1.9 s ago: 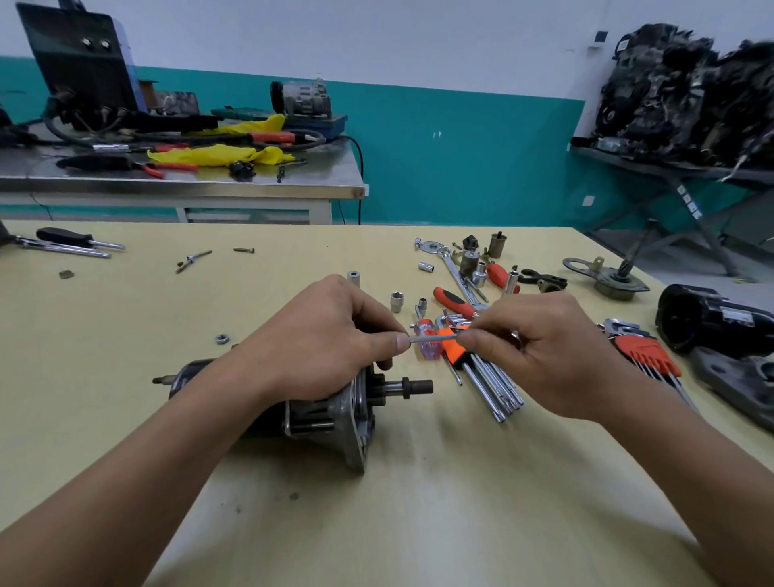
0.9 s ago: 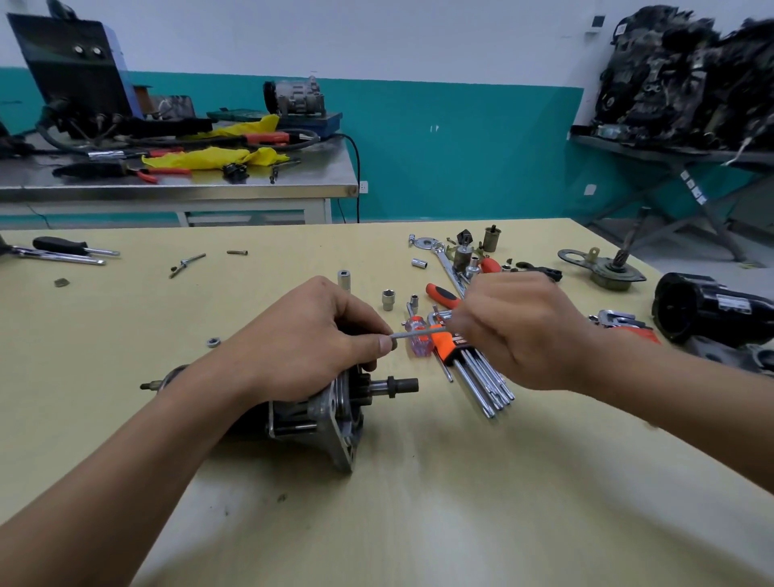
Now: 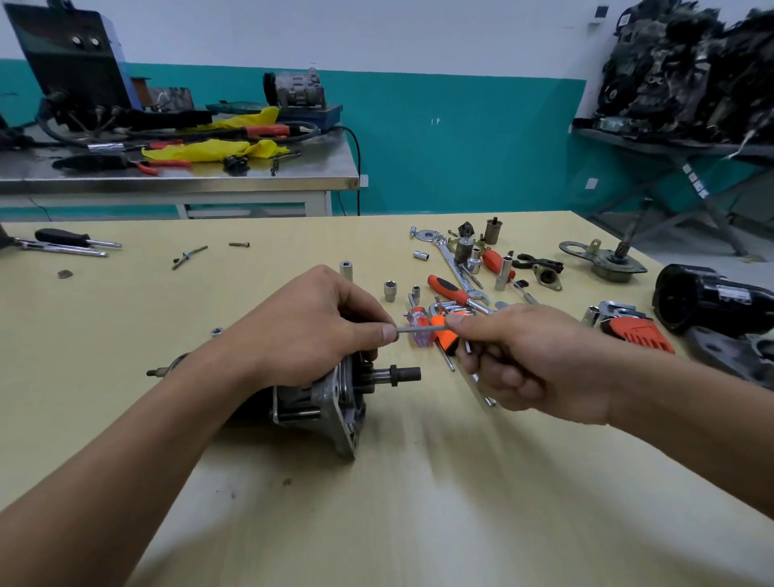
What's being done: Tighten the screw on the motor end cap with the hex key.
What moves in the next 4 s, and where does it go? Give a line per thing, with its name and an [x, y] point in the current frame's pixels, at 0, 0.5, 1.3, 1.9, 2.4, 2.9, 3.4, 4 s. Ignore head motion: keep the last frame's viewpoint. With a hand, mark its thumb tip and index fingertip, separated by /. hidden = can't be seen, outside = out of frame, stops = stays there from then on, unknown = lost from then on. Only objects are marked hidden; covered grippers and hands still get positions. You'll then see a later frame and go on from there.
right hand: [442, 315]/[467, 366] [442, 327]/[453, 328] [446, 323]/[475, 335] [458, 344]/[459, 312] [435, 297]/[455, 348] [450, 332]/[468, 337] [437, 342]/[447, 353] [438, 334]/[465, 330]

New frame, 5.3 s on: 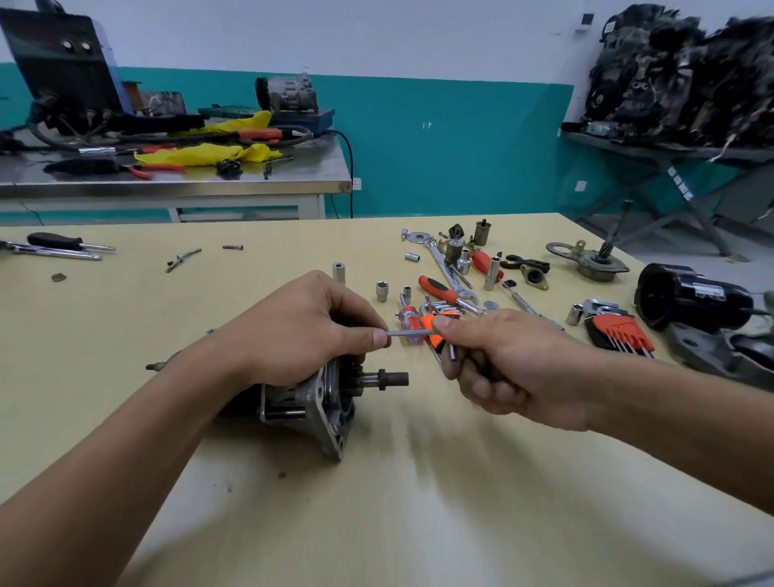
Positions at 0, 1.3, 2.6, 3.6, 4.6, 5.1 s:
silver hex key: [412, 333] [416, 336] [407, 337] [391, 337] stops
black and silver starter motor: [278, 397] [276, 399] [270, 401] [272, 390] [267, 383] [273, 383]
left hand: [387, 330]/[395, 337] [385, 333]/[395, 344] [378, 334]/[387, 341] [351, 289]/[353, 308] [269, 341]/[284, 328] [251, 312]/[245, 315]
right hand: [426, 316]/[451, 374] [438, 341]/[447, 318] [432, 319]/[464, 361] [403, 326]/[417, 365] [408, 333]/[419, 376] [418, 333]/[426, 376]

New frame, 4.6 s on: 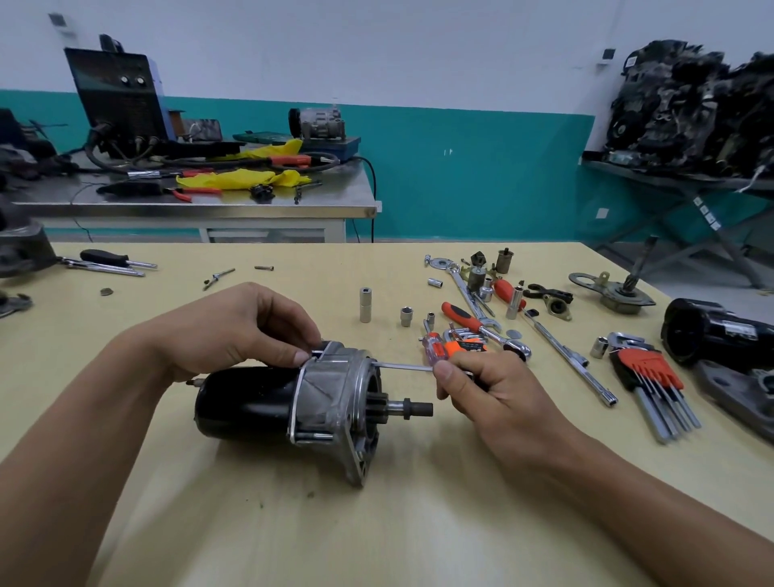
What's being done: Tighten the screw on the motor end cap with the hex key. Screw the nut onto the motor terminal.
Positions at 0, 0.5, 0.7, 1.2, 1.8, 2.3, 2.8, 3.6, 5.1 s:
silver hex key: [417, 368] [420, 367] [437, 345] [384, 359] hidden hidden hidden hidden [311, 371]
black and silver starter motor: [300, 403] [301, 403] [302, 401] [303, 401] [312, 400] [356, 389] [402, 374] [395, 326] [416, 335]
small copper nut: hidden hidden hidden hidden hidden [311, 343] hidden hidden [333, 225]
left hand: [304, 363]/[317, 351] [284, 333]/[279, 336] [295, 336]/[293, 353] [303, 358]/[306, 354] [307, 340]/[301, 358] [331, 323]/[328, 388] [364, 312]/[346, 392] [362, 277]/[345, 274] [317, 226]/[338, 222]
right hand: [436, 362]/[445, 404] [446, 362]/[452, 404] [476, 339]/[472, 381] [387, 343]/[416, 379] [296, 437]/[324, 334] [386, 332]/[391, 326] [444, 317]/[441, 307] [443, 267]/[396, 287] [398, 299]/[417, 264]

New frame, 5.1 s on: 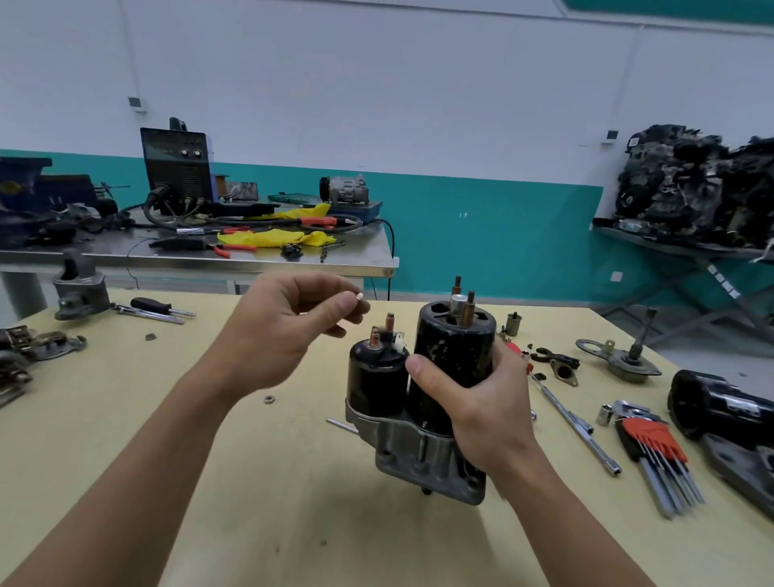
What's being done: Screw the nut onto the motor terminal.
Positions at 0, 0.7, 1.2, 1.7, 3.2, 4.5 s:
small copper nut: [360, 297] hidden hidden hidden [391, 323] [394, 322]
left hand: [348, 298]/[364, 294] [373, 295]/[375, 291] [392, 312]/[386, 318] [381, 308]/[381, 318] [387, 304]/[405, 322] [386, 311]/[415, 320]
right hand: [411, 362]/[428, 333] [400, 369]/[423, 326] [395, 369]/[419, 324] [397, 368]/[419, 330] [415, 369]/[429, 337] [423, 365]/[434, 333]

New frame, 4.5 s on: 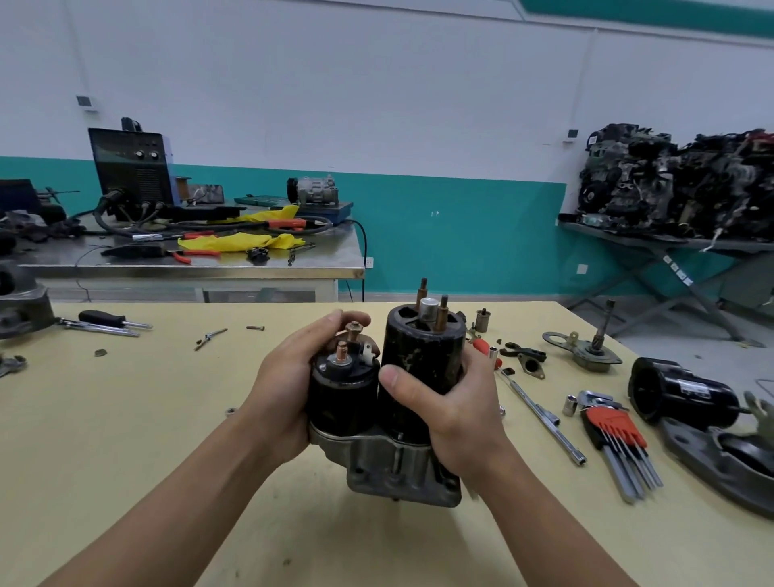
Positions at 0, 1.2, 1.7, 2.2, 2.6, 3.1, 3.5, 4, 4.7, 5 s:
small copper nut: [353, 327] [357, 326] [362, 326] [361, 328] [359, 325] [356, 324] [359, 322] [371, 322] [378, 320] [381, 319]
small silver nut: [231, 411] [231, 411] [263, 374] [295, 337] [320, 309] [343, 332] [347, 332] [360, 336] [365, 336] [368, 337]
left hand: [344, 316]/[375, 324] [389, 377]/[384, 326] [342, 400]/[357, 317] [234, 406]/[229, 396] [313, 319]/[328, 311] [357, 334]/[360, 330] [338, 326]/[353, 313] [316, 314]/[345, 299] [342, 314]/[361, 304] [340, 315]/[366, 310]
right hand: [380, 370]/[392, 336] [383, 368]/[394, 339] [390, 368]/[401, 342] [388, 369]/[399, 343] [384, 367]/[400, 338] [381, 369]/[399, 334] [381, 367]/[398, 333] [397, 363]/[406, 341] [404, 363]/[412, 340] [406, 358]/[414, 338]

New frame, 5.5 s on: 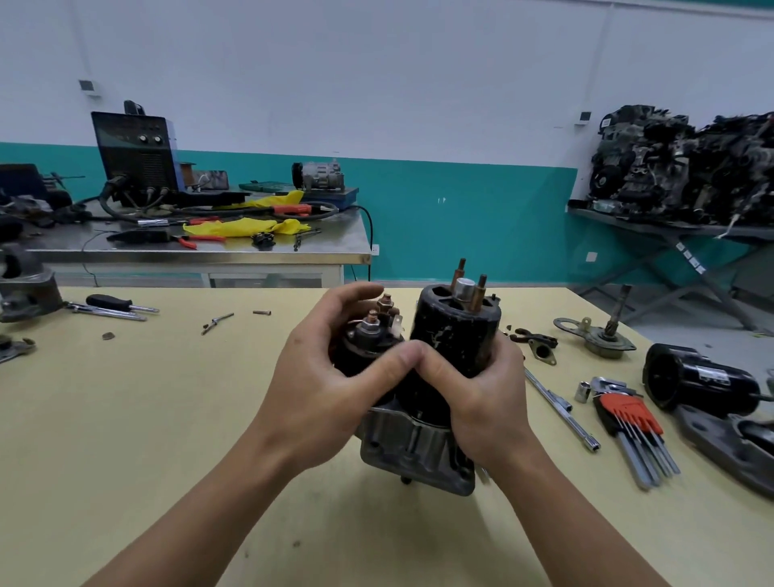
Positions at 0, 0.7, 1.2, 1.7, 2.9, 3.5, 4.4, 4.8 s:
small copper nut: [385, 303] [380, 308] [378, 311] [375, 314] [381, 316] [378, 317] [431, 348] [449, 352]
left hand: [408, 345]/[389, 290] [407, 350]/[399, 302] [407, 356]/[400, 308] [414, 365]/[391, 299] [396, 361]/[372, 290] [406, 358]/[382, 283] [419, 353]/[390, 262] [438, 343]/[428, 300]
right hand: [415, 347]/[424, 327] [405, 347]/[420, 319] [403, 353]/[420, 320] [403, 357]/[421, 322] [408, 359]/[423, 326] [414, 345]/[436, 300] [432, 351]/[421, 286] [454, 344]/[423, 273]

